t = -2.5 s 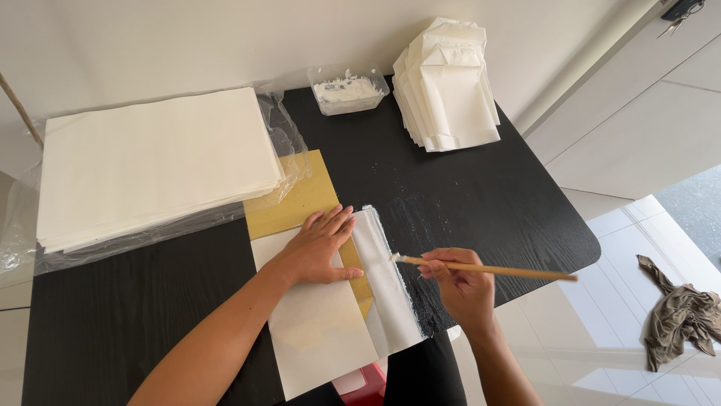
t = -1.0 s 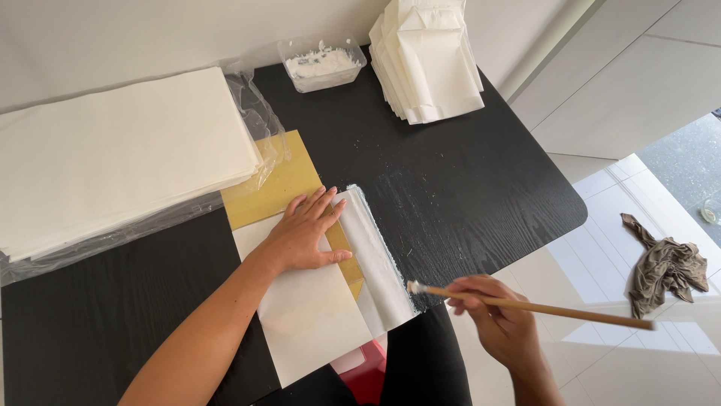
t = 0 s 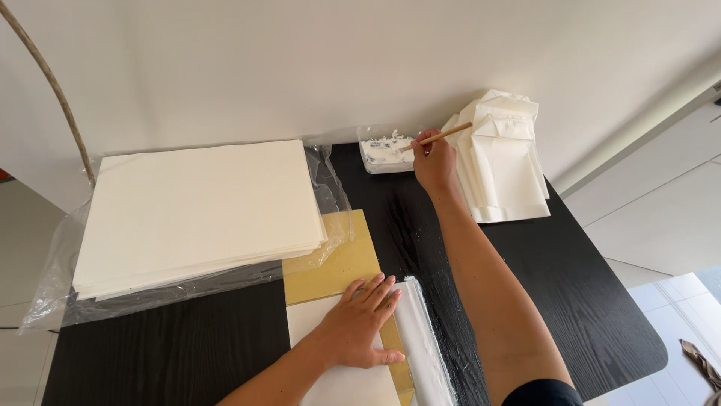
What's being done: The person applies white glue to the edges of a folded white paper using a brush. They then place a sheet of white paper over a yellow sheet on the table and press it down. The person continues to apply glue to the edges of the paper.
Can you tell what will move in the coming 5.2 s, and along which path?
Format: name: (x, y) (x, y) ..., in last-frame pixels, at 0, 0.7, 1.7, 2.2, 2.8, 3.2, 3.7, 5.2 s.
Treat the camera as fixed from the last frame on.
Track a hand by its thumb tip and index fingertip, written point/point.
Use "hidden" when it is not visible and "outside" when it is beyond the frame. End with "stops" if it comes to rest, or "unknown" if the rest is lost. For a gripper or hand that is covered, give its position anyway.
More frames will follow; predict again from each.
wooden glue brush: (437, 136) (464, 140) (611, 383) outside outside outside outside outside
left hand: (404, 359)/(400, 293) (405, 358)/(401, 293) (398, 364)/(346, 312) (411, 386)/(333, 339) (377, 384)/(333, 344) (379, 384)/(345, 341) (426, 401)/(428, 367) outside/(419, 354)
right hand: (416, 143)/(417, 145) (430, 139)/(435, 141) (578, 371)/(581, 368) outside outside outside outside outside

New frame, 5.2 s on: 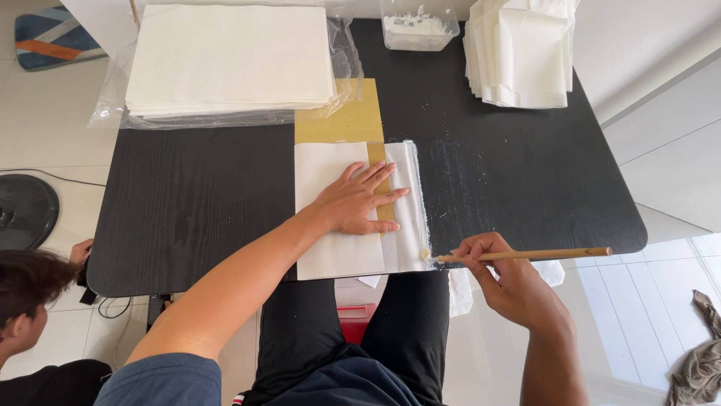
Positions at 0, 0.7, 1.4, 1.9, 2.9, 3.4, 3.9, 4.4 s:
wooden glue brush: (516, 255) (519, 264) (512, 233) (513, 261) (495, 230) (513, 238) (500, 179) (466, 131)
right hand: (468, 262)/(473, 262) (470, 270)/(474, 270) (455, 218)/(464, 214) (458, 262)/(460, 261) (446, 217)/(449, 215) (466, 262)/(466, 259) (451, 196)/(452, 197) (430, 142)/(433, 143)

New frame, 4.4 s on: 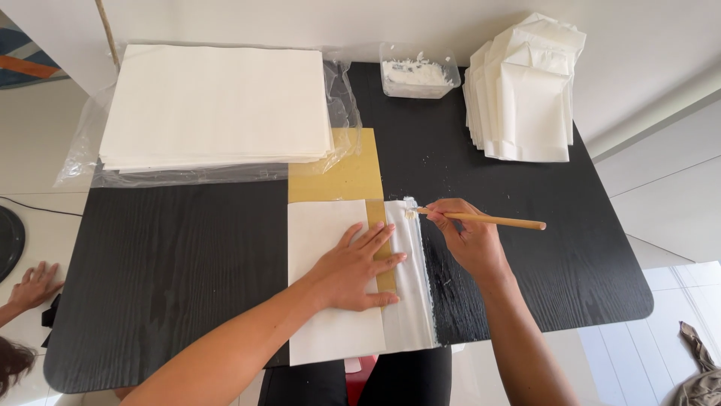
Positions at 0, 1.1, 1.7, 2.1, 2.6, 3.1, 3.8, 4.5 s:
wooden glue brush: (475, 218) (459, 90) (461, 98) stops
left hand: (401, 303)/(401, 260) (396, 294)/(406, 251) (347, 284)/(320, 234) (336, 285)/(311, 237) (338, 292)/(315, 242) (338, 292)/(316, 244) (341, 293)/(318, 243) (345, 288)/(343, 229)
right hand: (432, 213)/(435, 213) (430, 92)/(453, 100) (384, 213)/(397, 197) (393, 211)/(397, 194) (389, 209)/(398, 189) (395, 246)/(412, 210) (385, 267)/(417, 230) (467, 254)/(412, 231)

